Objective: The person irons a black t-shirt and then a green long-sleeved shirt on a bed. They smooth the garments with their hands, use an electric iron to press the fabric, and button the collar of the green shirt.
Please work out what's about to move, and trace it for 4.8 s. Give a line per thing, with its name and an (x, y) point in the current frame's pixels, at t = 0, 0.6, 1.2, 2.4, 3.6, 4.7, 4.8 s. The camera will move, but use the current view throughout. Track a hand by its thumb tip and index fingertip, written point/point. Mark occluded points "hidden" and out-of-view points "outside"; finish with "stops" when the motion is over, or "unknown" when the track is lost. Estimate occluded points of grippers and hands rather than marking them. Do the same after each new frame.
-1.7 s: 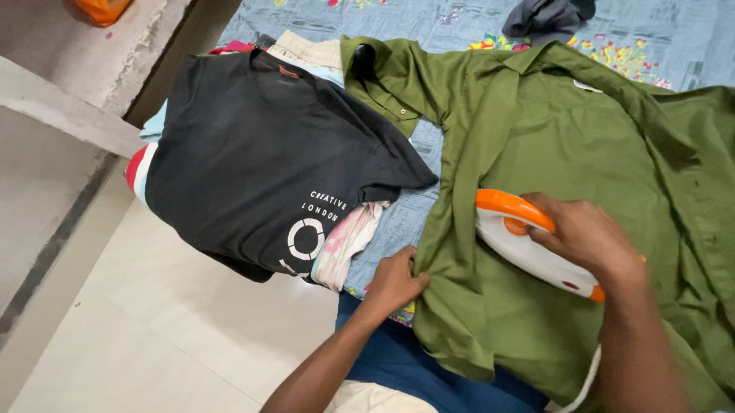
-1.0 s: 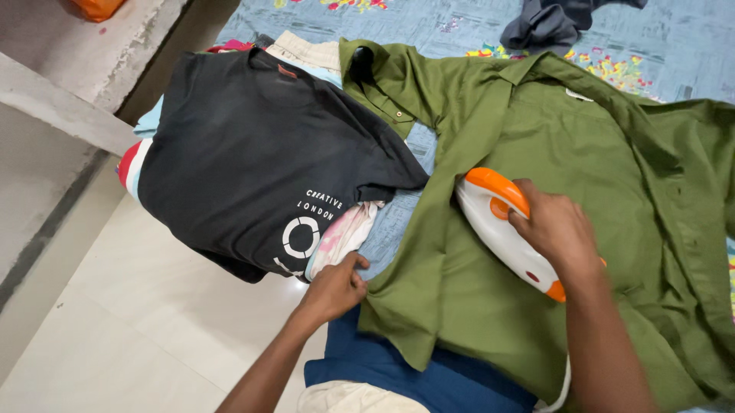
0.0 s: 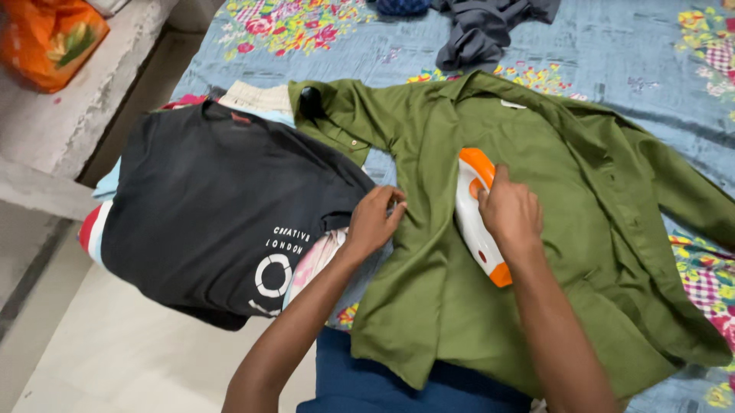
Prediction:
white and orange electric iron: (483, 216) (498, 129) (571, 183) (477, 164) (474, 199) (475, 227) (469, 231)
green long-sleeved shirt: (519, 229) (507, 222) (507, 222) (503, 234) (509, 238) stops
left hand: (403, 205)/(400, 196) (422, 135)/(408, 106) (414, 133)/(401, 107) (378, 111)/(387, 119) (389, 126)/(384, 107) (374, 290)/(370, 266) (368, 288)/(363, 267)
right hand: (480, 192)/(501, 173) (514, 99)/(527, 90) (585, 157)/(609, 147) (471, 147)/(470, 119) (471, 185)/(472, 163) (479, 212)/(477, 183) (473, 219)/(469, 189)

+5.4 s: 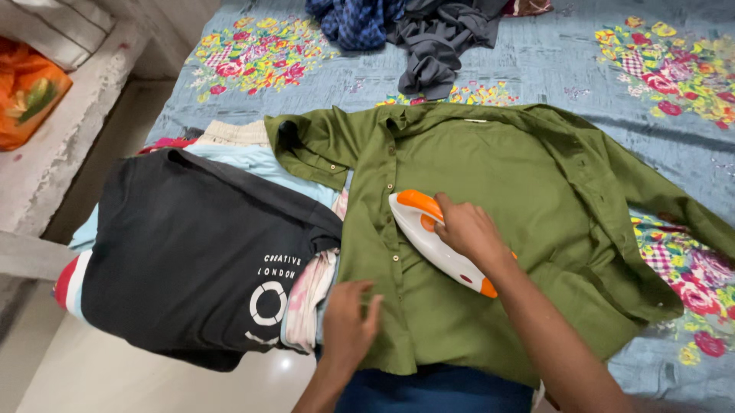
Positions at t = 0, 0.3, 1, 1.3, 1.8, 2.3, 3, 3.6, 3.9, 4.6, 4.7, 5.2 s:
white and orange electric iron: (442, 241) (461, 249) (440, 231) (425, 208) (422, 146) (473, 171) (482, 152) (470, 208) (453, 206) (439, 252) (439, 253) (442, 287)
green long-sleeved shirt: (488, 235) (488, 237) (484, 237) (474, 238) (460, 224) (460, 224) (460, 224) (460, 224) (468, 233) stops
left hand: (379, 298)/(368, 283) (391, 263)/(379, 254) (383, 244)/(383, 229) (398, 197)/(394, 177) (414, 203)/(401, 174) (414, 199)/(399, 169) (422, 161)/(407, 136) (409, 204)/(398, 181) (373, 278)/(350, 262) (371, 293)/(352, 274) (364, 288)/(350, 283) (355, 311)/(348, 304)
right hand: (442, 224)/(441, 201) (460, 228)/(470, 203) (436, 213)/(440, 194) (423, 185)/(431, 162) (419, 119)/(427, 101) (474, 148)/(486, 125) (490, 132)/(496, 107) (472, 195)/(465, 166) (456, 198)/(441, 166) (438, 241)/(426, 210) (439, 242)/(424, 211) (438, 271)/(434, 237)

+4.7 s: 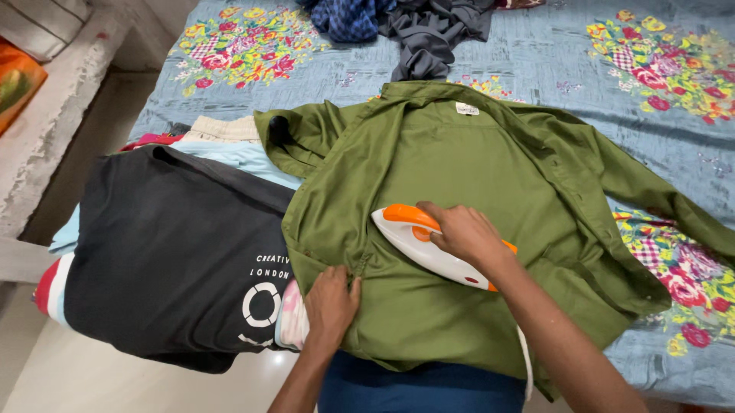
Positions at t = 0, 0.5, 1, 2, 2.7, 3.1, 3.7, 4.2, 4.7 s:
white and orange electric iron: (434, 244) (437, 279) (492, 332) outside (610, 318) (535, 284) (567, 245) (539, 225) (550, 171)
green long-sleeved shirt: (459, 227) (462, 230) (454, 229) (458, 241) (454, 240) (458, 237) (457, 237) (462, 229) (477, 205)
left hand: (359, 280)/(345, 275) (350, 303)/(342, 296) (402, 323)/(398, 308) outside (541, 378)/(537, 370) (497, 363)/(490, 354) (459, 303)/(454, 296) (521, 139)/(534, 122) (544, 86)/(544, 61)
right hand: (435, 234)/(420, 203) (433, 263)/(429, 228) (495, 322)/(491, 276) outside (613, 306)/(654, 270) (539, 266)/(556, 226) (574, 223)/(592, 193) (538, 198)/(559, 177) (566, 137)/(576, 131)

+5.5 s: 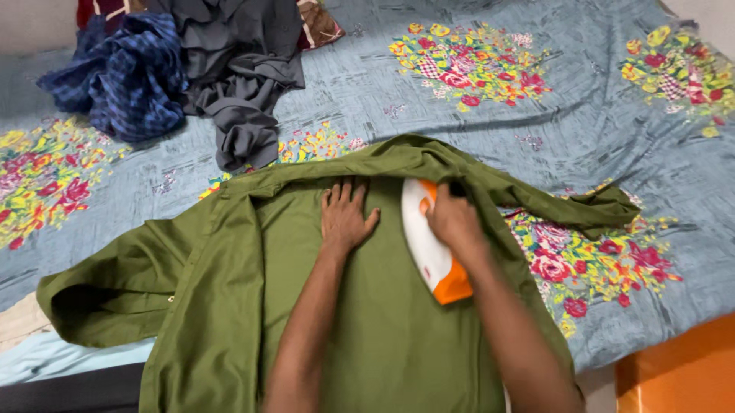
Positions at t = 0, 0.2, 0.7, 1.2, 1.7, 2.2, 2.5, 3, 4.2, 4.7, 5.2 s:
white and orange electric iron: (433, 239) (438, 275) (484, 256) (637, 402) outside (591, 383) (462, 360) (431, 365) (374, 286) (420, 242) (367, 226)
green long-sleeved shirt: (356, 293) (356, 293) (356, 293) (356, 293) (370, 304) (367, 312) (371, 307) stops
left hand: (377, 211)/(362, 182) (376, 209)/(359, 187) (378, 209)/(362, 185) (378, 223)/(370, 192) (556, 403)/(567, 364) outside (414, 389)/(393, 353) outside/(342, 376) (342, 321)/(312, 295) (341, 318)/(309, 290) (347, 320)/(314, 290)
right hand: (425, 201)/(442, 193) (436, 247)/(447, 227) (485, 228)/(490, 193) (650, 388)/(658, 345) outside (596, 376)/(616, 317) (453, 339)/(453, 293) (431, 349)/(399, 311) (369, 265)/(362, 230) (414, 222)/(415, 185) (359, 206)/(354, 169)

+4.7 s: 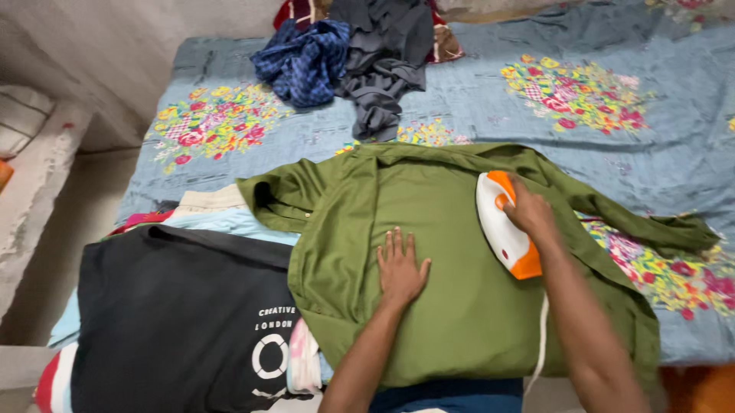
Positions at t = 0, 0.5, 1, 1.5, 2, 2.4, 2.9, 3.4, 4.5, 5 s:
white and orange electric iron: (505, 223) (463, 199) (498, 206) (453, 193) (430, 197) (502, 190) (527, 221) (547, 265) (431, 209) (458, 198)
left hand: (428, 261)/(407, 233) (433, 263)/(412, 234) (426, 262)/(407, 233) (427, 263)/(407, 234) (426, 262)/(407, 233) (426, 261)/(407, 232) (425, 261)/(405, 233) (425, 262)/(406, 232) (412, 257)/(388, 230) (411, 258)/(386, 232)
right hand: (505, 204)/(513, 174) (462, 180)/(464, 151) (494, 186)/(501, 158) (446, 176)/(448, 147) (430, 182)/(422, 153) (501, 169)/(510, 142) (530, 201)/(539, 171) (551, 247)/(556, 211) (425, 194)/(422, 168) (458, 175)/(467, 154)

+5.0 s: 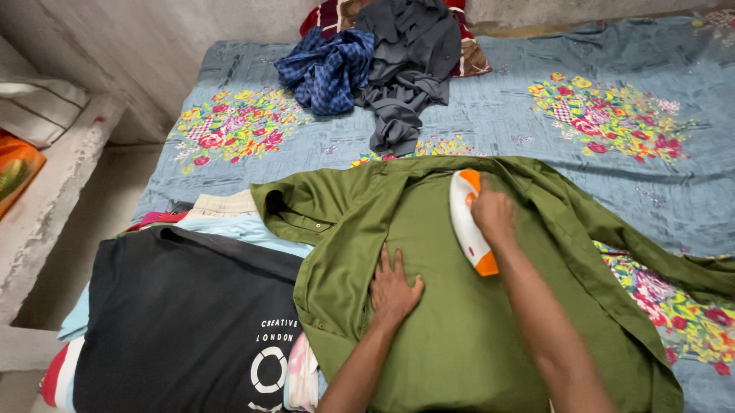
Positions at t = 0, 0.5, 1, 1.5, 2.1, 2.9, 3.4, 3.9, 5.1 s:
white and orange electric iron: (472, 220) (479, 223) (526, 244) (528, 320) (553, 356) (439, 258) (478, 305) (449, 289) (556, 362)
left hand: (419, 279)/(394, 249) (421, 276)/(397, 247) (417, 276)/(394, 248) (415, 275)/(393, 246) (436, 309)/(429, 275) (362, 282)/(356, 271) (321, 267)/(311, 264) (438, 331)/(416, 288) (477, 323)/(459, 284)
right hand: (473, 197)/(484, 175) (479, 204)/(488, 177) (533, 222)/(547, 197) (535, 304)/(542, 267) (550, 334)/(569, 304) (437, 243)/(434, 212) (481, 290)/(479, 254) (445, 276)/(436, 243) (563, 345)/(565, 309)

